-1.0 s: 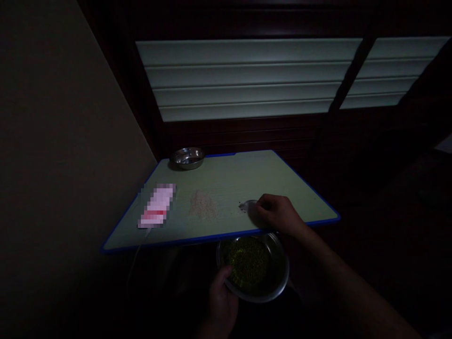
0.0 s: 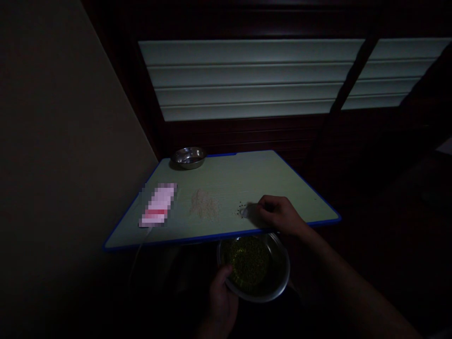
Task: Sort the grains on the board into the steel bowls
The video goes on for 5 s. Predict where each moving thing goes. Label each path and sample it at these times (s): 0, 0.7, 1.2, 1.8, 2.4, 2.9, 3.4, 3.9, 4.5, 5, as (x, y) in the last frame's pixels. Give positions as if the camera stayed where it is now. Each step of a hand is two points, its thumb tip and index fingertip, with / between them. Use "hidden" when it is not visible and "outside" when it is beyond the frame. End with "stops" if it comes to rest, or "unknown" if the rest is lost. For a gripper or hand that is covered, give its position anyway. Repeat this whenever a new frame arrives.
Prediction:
clear plastic scraper: (250, 209) (249, 214) (248, 223) (249, 211) (245, 211) (246, 211) (245, 211) (246, 211) (245, 211) (243, 221)
right hand: (258, 210)/(259, 214) (258, 215)/(261, 220) (258, 222)/(261, 226) (257, 212)/(258, 216) (255, 210)/(254, 214) (255, 211)/(254, 215) (254, 210)/(254, 214) (255, 211)/(255, 215) (254, 212)/(254, 216) (251, 220)/(253, 224)

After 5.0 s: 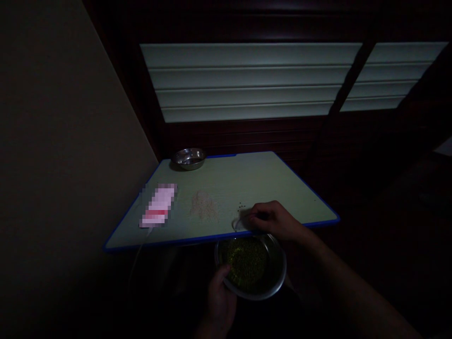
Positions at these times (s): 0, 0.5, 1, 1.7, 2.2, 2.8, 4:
clear plastic scraper: (242, 221) (243, 218) (252, 208) (227, 207) (250, 195) (253, 203) (249, 202)
right hand: (250, 220)/(252, 224) (253, 217)/(254, 221) (258, 211)/(261, 216) (232, 210)/(235, 216) (260, 199)/(259, 200) (262, 203)/(263, 207) (258, 203)/(259, 207)

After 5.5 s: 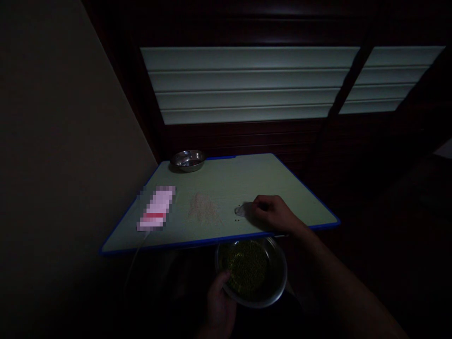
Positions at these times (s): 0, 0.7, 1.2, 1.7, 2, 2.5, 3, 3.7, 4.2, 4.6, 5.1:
clear plastic scraper: (244, 209) (243, 209) (242, 209) (241, 211) (239, 212) (234, 214) (240, 220) (248, 205) (250, 209) (244, 208) (236, 197)
loose green mung beans: (237, 214) (237, 214) (236, 216) (236, 218) (235, 219) (234, 220) (239, 228) (239, 207) stops
right hand: (254, 210)/(254, 214) (253, 210)/(254, 213) (250, 209)/(252, 214) (250, 211)/(251, 215) (248, 212)/(249, 215) (243, 212)/(243, 215) (250, 219)/(252, 223) (260, 207)/(261, 211) (258, 213)/(259, 217) (249, 213)/(252, 218) (248, 200)/(249, 205)

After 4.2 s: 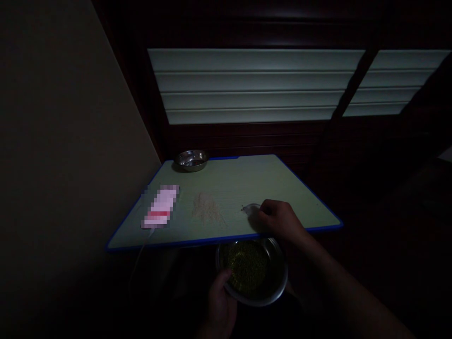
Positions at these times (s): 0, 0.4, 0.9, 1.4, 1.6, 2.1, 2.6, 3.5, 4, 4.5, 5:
clear plastic scraper: (251, 209) (246, 208) (239, 198) (250, 197) (249, 202) (250, 205) (244, 204) (245, 198) (241, 212) (241, 220) (242, 225)
loose green mung beans: (242, 207) (242, 207) (242, 207) (242, 207) (242, 207) (242, 207) (242, 207) (242, 207) (237, 219) (237, 228) hidden
right hand: (260, 213)/(260, 217) (251, 213)/(254, 218) (250, 201)/(251, 205) (258, 197)/(260, 200) (260, 203)/(261, 206) (258, 209)/(260, 214) (248, 208)/(251, 215) (252, 198)/(246, 194) (248, 212)/(240, 205) (248, 219)/(239, 211) (251, 224)/(239, 217)

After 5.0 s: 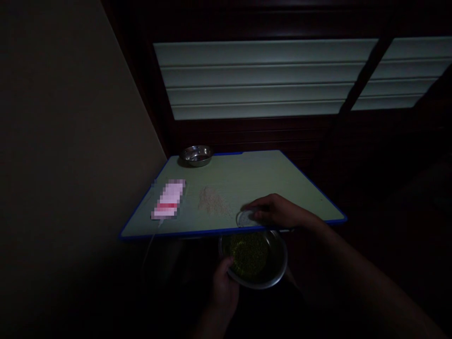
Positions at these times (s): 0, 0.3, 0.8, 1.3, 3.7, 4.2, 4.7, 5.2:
steel bowl of green mung beans: (253, 258) (253, 258) (253, 257) (253, 259) (257, 165) stops
shallow steel bowl: (196, 155) (196, 155) (196, 155) (196, 155) (196, 155) (198, 157) (202, 155) (237, 214)
clear plastic scraper: (246, 218) (246, 218) (247, 218) (247, 216) (278, 178) (278, 177) (278, 176) (279, 173)
right hand: (254, 217)/(243, 210) (254, 217)/(244, 211) (255, 219)/(244, 213) (257, 217)/(249, 212) (291, 179)/(290, 181) (289, 180)/(289, 182) (289, 179)/(289, 180) (286, 176)/(284, 175)

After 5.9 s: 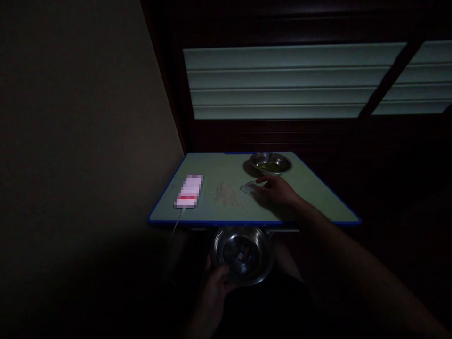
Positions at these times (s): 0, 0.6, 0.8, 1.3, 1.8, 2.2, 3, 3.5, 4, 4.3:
shallow steel bowl: (242, 254) (244, 248) (244, 247) (244, 245) (244, 245) (243, 245) (237, 243) (231, 242) stops
clear plastic scraper: (251, 187) (242, 192) (242, 198) (242, 211) (241, 214) (247, 208) (240, 216) (232, 217) (236, 179) (233, 181)
left hand: (228, 264)/(219, 243) (231, 255)/(222, 238) (232, 254)/(222, 235) (231, 250)/(222, 232) (232, 249)/(222, 232) (232, 250)/(223, 232) (227, 248)/(217, 231) (222, 246)/(213, 231) (220, 246)/(209, 229) (220, 245)/(209, 229)
right hand: (257, 190)/(255, 184) (251, 195)/(246, 190) (251, 199)/(246, 194) (252, 209)/(244, 205) (253, 214)/(247, 209) (259, 210)/(254, 204) (250, 219)/(247, 212) (245, 221)/(239, 213) (244, 179)/(239, 175) (241, 182)/(236, 179)

